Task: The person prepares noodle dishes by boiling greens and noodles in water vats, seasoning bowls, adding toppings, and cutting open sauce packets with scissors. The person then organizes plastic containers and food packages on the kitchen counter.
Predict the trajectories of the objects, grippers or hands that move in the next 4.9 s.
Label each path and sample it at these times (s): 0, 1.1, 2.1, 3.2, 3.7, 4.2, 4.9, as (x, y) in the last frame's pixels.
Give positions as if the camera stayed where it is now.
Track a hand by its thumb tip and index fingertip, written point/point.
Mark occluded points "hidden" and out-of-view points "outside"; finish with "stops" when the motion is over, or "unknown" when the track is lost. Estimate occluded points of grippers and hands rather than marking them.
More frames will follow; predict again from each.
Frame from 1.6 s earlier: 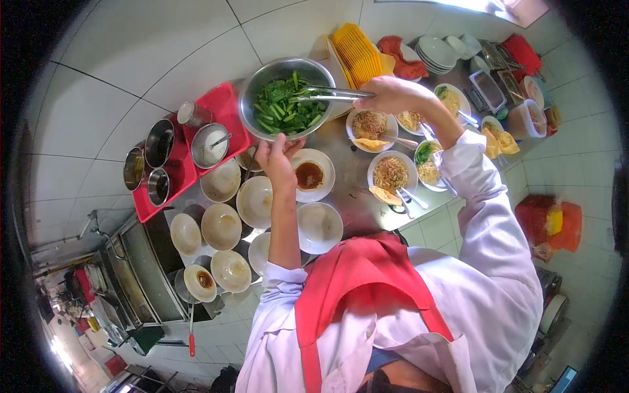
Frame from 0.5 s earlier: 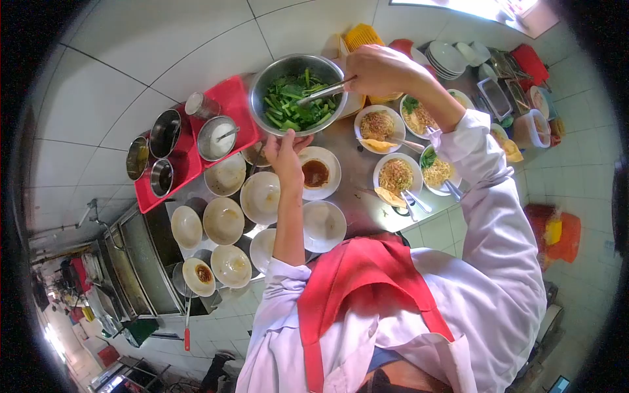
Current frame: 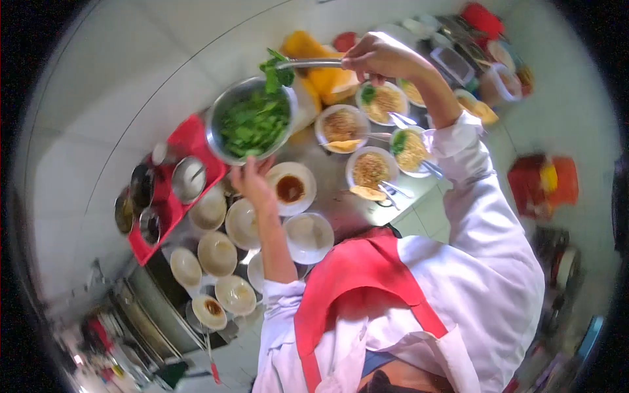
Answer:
metal serving tongs: (313, 64) (422, 83) (265, 120) hidden hidden hidden hidden
portion of leafy greens: (276, 72) (407, 78) hidden (405, 78) stops
left hand: (251, 154)/(246, 145) (250, 156)/(250, 149) (247, 143)/(250, 138) (360, 308)/(358, 301) (365, 309)/(352, 312) (358, 314)/(348, 319) (351, 294)/(348, 288)
right hand: (348, 61)/(351, 68) (434, 92)/(434, 99) (329, 163)/(333, 135) (356, 280)/(356, 273) (319, 259)/(313, 250) (306, 237)/(303, 230) (363, 256)/(363, 247)

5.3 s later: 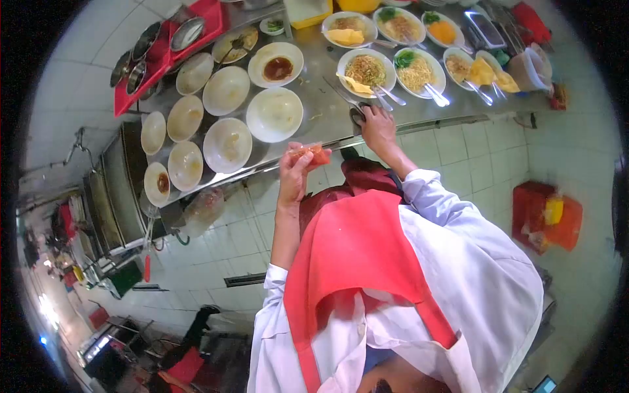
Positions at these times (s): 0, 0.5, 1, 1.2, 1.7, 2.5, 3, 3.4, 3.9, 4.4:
red sauce packet: (313, 155) (317, 134) (310, 133) (318, 130) (319, 127) (318, 123) (355, 86) (411, 35) (450, 26) (459, 24)
black-handled scissors: (351, 106) (326, 114) (341, 125) (340, 133) (341, 132) (339, 125) stops
left hand: (310, 151)/(309, 145) (315, 130)/(315, 126) (308, 123)/(308, 122) (312, 118)/(314, 118) (317, 114)/(320, 117) (317, 112)/(318, 114) (347, 82)/(349, 79) (408, 31)/(406, 24) (386, 19)/(386, 15) (458, 25)/(464, 17)
right hand: (362, 118)/(366, 107) (332, 133)/(336, 117) (341, 143)/(355, 120) (345, 155)/(358, 133) (344, 149)/(361, 134) (345, 135)/(359, 127) (352, 101)/(354, 77) (412, 41)/(411, 36) (450, 28)/(452, 27) (454, 28)/(453, 25)

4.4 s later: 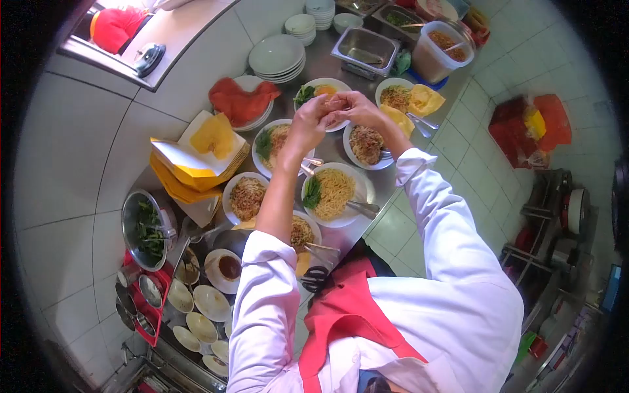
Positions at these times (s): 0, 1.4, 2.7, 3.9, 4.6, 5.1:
red sauce packet: (332, 106) (335, 103) (328, 89) (329, 100) (325, 101) (322, 102)
left hand: (332, 115)/(331, 93) (281, 127)/(286, 129) (218, 288)/(224, 279) (223, 311)/(228, 301) (231, 325)/(235, 314) (248, 348)/(252, 339)
right hand: (331, 114)/(328, 105) (333, 91)/(335, 94) (323, 73)/(328, 80) (330, 97)/(334, 97) (322, 94)/(329, 94) (319, 97)/(329, 95)

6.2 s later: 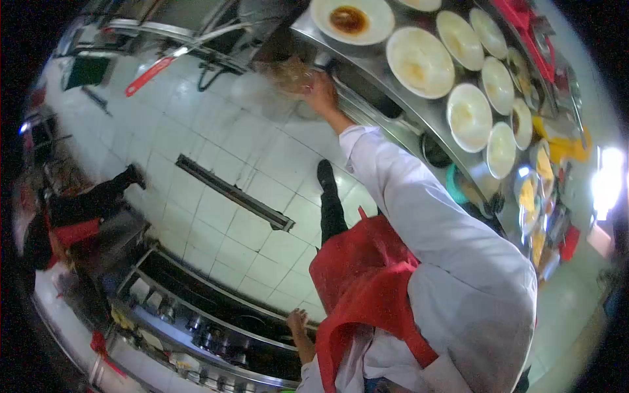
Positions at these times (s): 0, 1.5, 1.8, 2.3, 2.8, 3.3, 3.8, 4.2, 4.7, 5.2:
noodle strainer basket with wooden handle: hidden hidden hidden hidden (129, 8) (144, 9) (149, 3) stops
long metal noodle tongs: hidden hidden hidden (210, 21) outside (88, 27) (102, 19) (110, 16) (107, 11) (106, 13)
left hand: (295, 306)/(297, 305) (312, 259)/(306, 246) (239, 258)/(238, 249) (117, 156)/(124, 149) unknown
right hand: (304, 89)/(309, 77) (389, 212)/(388, 201) (310, 139)/(309, 123) (223, 11)/(227, 3) outside (87, 28)/(92, 25) (101, 22)/(104, 21) (111, 17)/(114, 16) (105, 17)/(107, 16) (105, 16)/(107, 17)

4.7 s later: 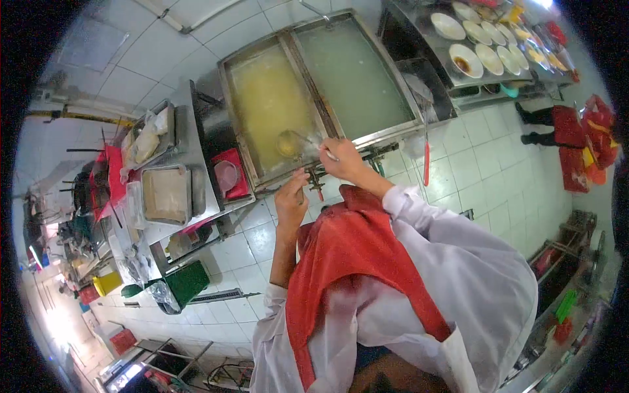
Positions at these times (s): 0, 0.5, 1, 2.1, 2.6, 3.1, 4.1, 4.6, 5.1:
noodle strainer basket with wooden handle: (289, 144) (294, 143) (289, 139) (277, 143) (274, 134) (274, 134) hidden hidden hidden
long metal noodle tongs: (314, 145) (318, 147) (441, 108) (443, 95) (434, 105) hidden hidden hidden hidden
flour-dusted clear plastic container: (135, 203) (135, 203) (135, 203) (135, 203) (135, 203) (135, 203) (129, 213) (125, 245) (102, 245)
translucent plastic lid: hidden hidden hidden hidden hidden (108, 269) (105, 252) (101, 252) (96, 270)
white cloth: hidden hidden hidden hidden hidden hidden hidden (119, 250) (113, 268)
left hand: (301, 188)/(304, 178) (307, 183)/(310, 174) (270, 137)/(268, 134) (258, 164)/(241, 152) (251, 255)/(241, 249) (215, 301)/(210, 300) (120, 248)/(122, 249) (111, 255)/(114, 255) (108, 278)/(109, 274)
right hand: (323, 150)/(326, 149) (327, 148)/(331, 149) (448, 112)/(446, 111) (461, 103)/(459, 101) (447, 113)/(448, 109) (328, 213)/(331, 211) (145, 224)/(148, 228) (133, 243)/(136, 242) (107, 235)/(111, 234)

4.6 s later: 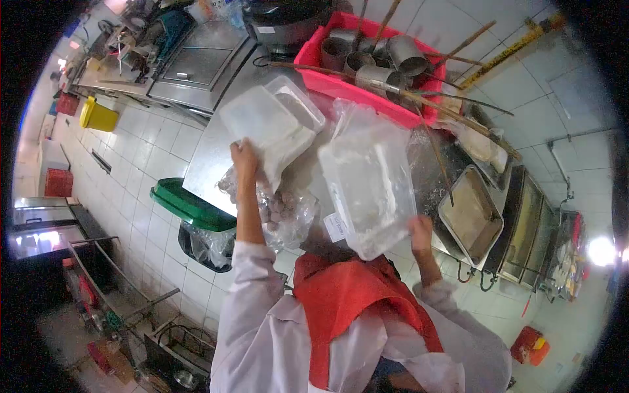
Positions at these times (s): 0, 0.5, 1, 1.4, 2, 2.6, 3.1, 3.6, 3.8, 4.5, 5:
flour-dusted clear plastic container: (368, 192) (273, 112) (289, 104) (288, 109) (286, 112) (288, 117) stops
translucent plastic lid: (258, 120) (223, 143) (273, 105) (283, 103) (285, 106) (290, 110) (290, 110) hidden hidden hidden hidden
white cloth: (285, 155) (259, 177) (301, 146) (304, 147) (286, 176) (333, 212) (335, 206) stops
translucent plastic lid: (371, 128) (371, 128) (371, 128) (371, 128) (371, 128) (367, 149) (366, 151) (294, 116) (290, 116) (288, 110) (291, 115)
plastic bag of wonton wrappers: (374, 124) (374, 124) (374, 124) (374, 124) (374, 124) (374, 124) (374, 124) (374, 124) (374, 124) (374, 124) (395, 158)
left hand: (246, 138)/(242, 140) (209, 175)/(218, 170) (261, 132)/(263, 136) (272, 127)/(266, 127) (272, 149)/(268, 157) (335, 168)/(335, 163) (318, 158)/(322, 162) (266, 130)/(264, 129) (272, 131)/(266, 128) (276, 131)/(268, 139) (335, 169)/(329, 165)
right hand: (409, 219)/(407, 219) (312, 118)/(315, 125) (324, 114)/(333, 113) (323, 105)/(331, 106) (322, 108)/(330, 112) (368, 162)/(401, 151) (386, 162)/(389, 155) (321, 109)/(324, 104) (310, 109)/(322, 102) (302, 99)/(318, 88) (392, 181)/(400, 177)

